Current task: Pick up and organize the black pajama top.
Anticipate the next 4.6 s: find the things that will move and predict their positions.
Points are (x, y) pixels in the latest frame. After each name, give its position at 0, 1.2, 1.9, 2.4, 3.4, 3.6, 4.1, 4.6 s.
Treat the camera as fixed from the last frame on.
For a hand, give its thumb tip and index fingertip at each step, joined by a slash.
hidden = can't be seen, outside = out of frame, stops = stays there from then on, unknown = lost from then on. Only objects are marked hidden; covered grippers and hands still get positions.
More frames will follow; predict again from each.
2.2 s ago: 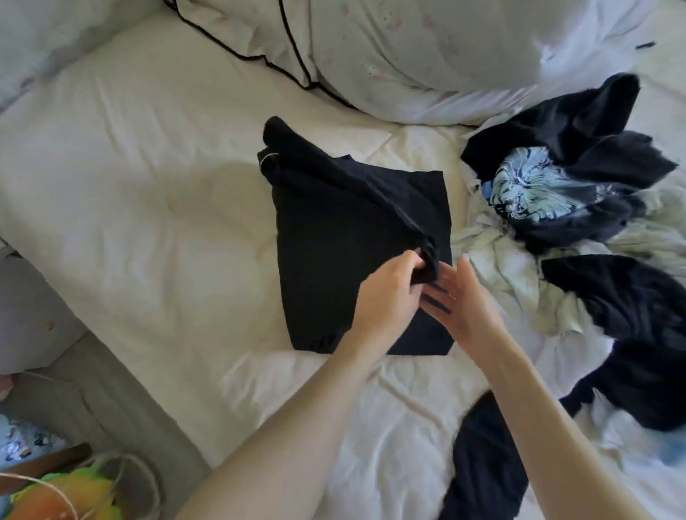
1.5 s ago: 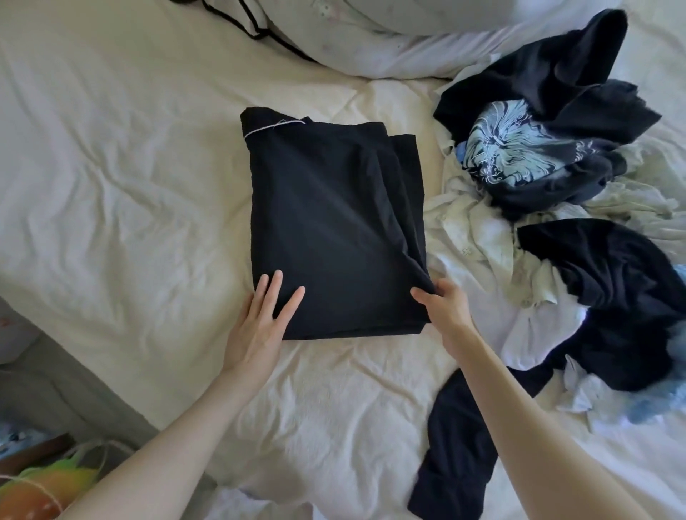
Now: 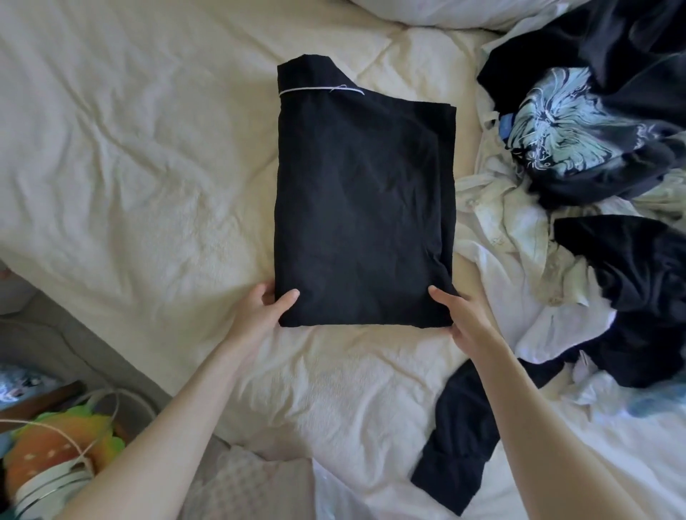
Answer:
black pajama top: (364, 204) (351, 288) (343, 293) (346, 291) (315, 491) outside outside outside
left hand: (295, 289)/(290, 282) (242, 282)/(247, 287) (263, 286)/(252, 311) (267, 272)/(266, 274) (155, 467)/(167, 449) outside outside outside
right hand: (425, 285)/(426, 285) (438, 260)/(430, 263) (367, 320)/(370, 290) (425, 264)/(418, 277) (457, 478)/(446, 459) outside outside outside

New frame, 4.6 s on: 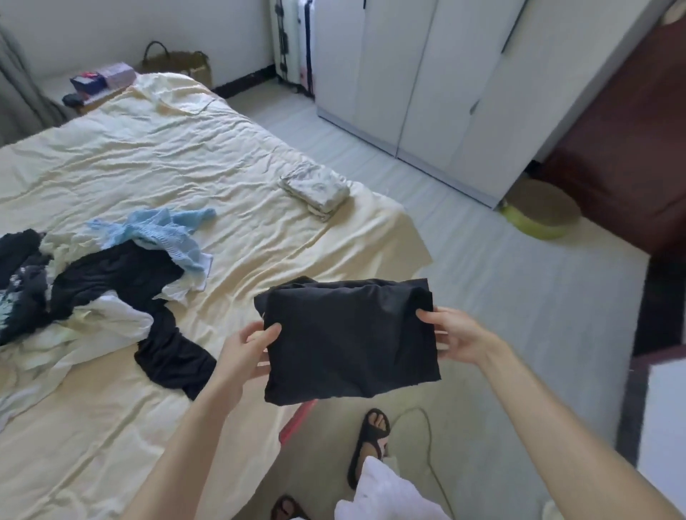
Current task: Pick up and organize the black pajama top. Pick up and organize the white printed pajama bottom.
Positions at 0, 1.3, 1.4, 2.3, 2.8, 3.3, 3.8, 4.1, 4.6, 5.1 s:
black pajama top: (349, 339) (492, 141) (489, 133) (384, 94) (294, 90) (255, 150) (264, 158) (262, 158) (257, 166) (257, 166)
left hand: (280, 325)/(282, 326) (465, 118)/(465, 121) (462, 112)/(463, 115) (381, 92)/(381, 96) (304, 100)/(305, 101) (269, 157)/(269, 159) (274, 163)/(275, 169) (281, 153)/(264, 161) (287, 144)/(273, 150) (374, 156)/(371, 178)
right hand: (412, 314)/(409, 314) (529, 121)/(525, 124) (521, 111)/(518, 114) (382, 63)/(381, 65) (280, 54)/(279, 59) (225, 125)/(225, 126) (229, 132)/(228, 137) (254, 142)/(242, 142) (277, 136)/(260, 138) (343, 142)/(329, 145)

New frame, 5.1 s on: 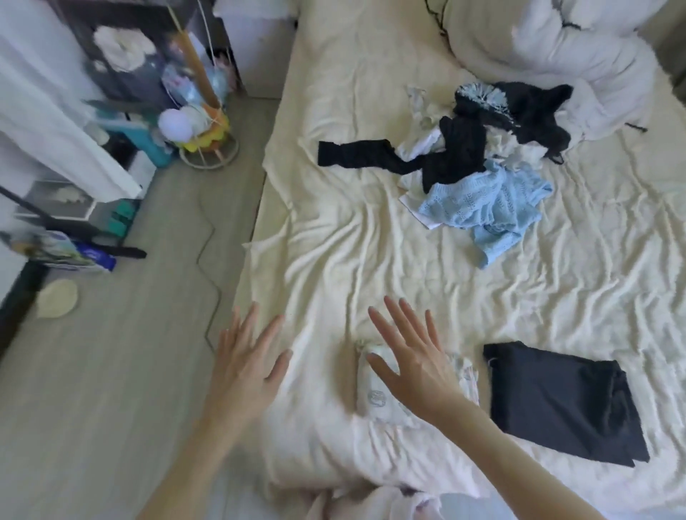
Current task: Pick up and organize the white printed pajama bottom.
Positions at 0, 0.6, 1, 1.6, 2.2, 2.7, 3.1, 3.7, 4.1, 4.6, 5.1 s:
white printed button-up pajama top: (512, 149) (512, 149) (512, 149) (512, 149) (512, 149) (512, 149) (512, 149) (512, 149) (469, 194) (432, 152) (413, 140)
left hand: (289, 352)/(280, 328) outside outside outside outside (61, 7)/outside (196, 16)/(213, 7) (318, 85)/(333, 81) (325, 124)/(340, 119) (367, 84)/(366, 101) (331, 64)/(323, 60)
right hand: (366, 352)/(370, 305) outside outside outside outside/(0, 20) outside (241, 36)/(268, 26) (389, 102)/(403, 101) (429, 122)/(429, 129) (363, 84)/(361, 83) (389, 81)/(378, 102)

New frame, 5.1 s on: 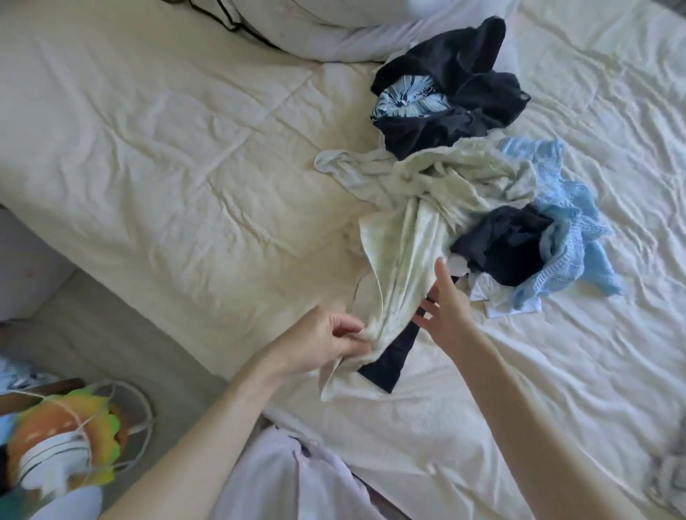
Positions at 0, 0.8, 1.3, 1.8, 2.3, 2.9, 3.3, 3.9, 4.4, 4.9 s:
white printed button-up pajama top: (418, 231) (326, 349) (325, 359) (194, 515) (33, 354) (154, 259) hidden (215, 422) hidden hidden
left hand: (370, 350)/(348, 357) (301, 354)/(286, 305) (296, 317)/(297, 315) unknown
right hand: (432, 260)/(413, 277) (378, 346)/(389, 322) (379, 345)/(384, 361) (232, 266)/(228, 172) unknown

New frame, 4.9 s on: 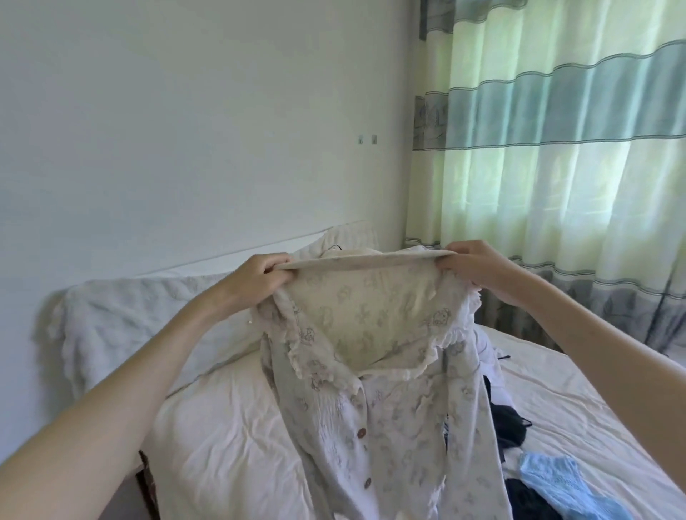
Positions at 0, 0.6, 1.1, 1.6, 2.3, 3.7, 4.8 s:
white printed button-up pajama top: (381, 402) (372, 411) (357, 386) (351, 430) (335, 454) (322, 504) (300, 505)
left hand: (296, 273)/(291, 284) (293, 290)/(304, 273) (275, 242)/(284, 246) (272, 295)/(279, 300) (274, 334)/(274, 336) (260, 474)/(258, 468) (239, 515)/outside
right hand: (438, 261)/(433, 270) (431, 253)/(426, 267) (427, 271)/(417, 241) (428, 295)/(429, 303) (372, 331)/(386, 338) (289, 491)/(293, 477) outside/(308, 496)

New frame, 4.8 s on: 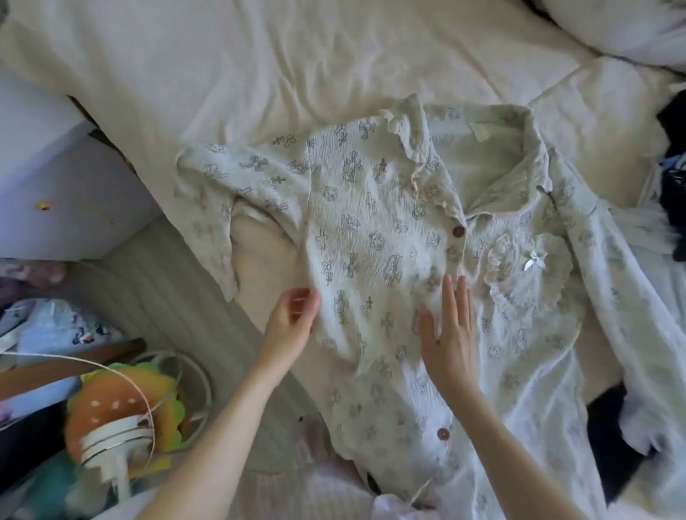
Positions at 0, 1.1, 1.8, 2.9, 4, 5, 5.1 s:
white printed button-up pajama top: (439, 295) (450, 340) (465, 366) (444, 335) (449, 350) (527, 390) (517, 382)
left hand: (321, 289)/(316, 295) outside outside/(291, 495) (386, 486)/(377, 474) outside/(410, 505) (583, 460)/(559, 452) (606, 474)/(564, 454)
right hand: (424, 309)/(448, 273) (532, 489)/(548, 457) (649, 504)/(637, 504) outside/(457, 517) (502, 496)/(492, 488) outside/(601, 518) (590, 514)/(566, 505)

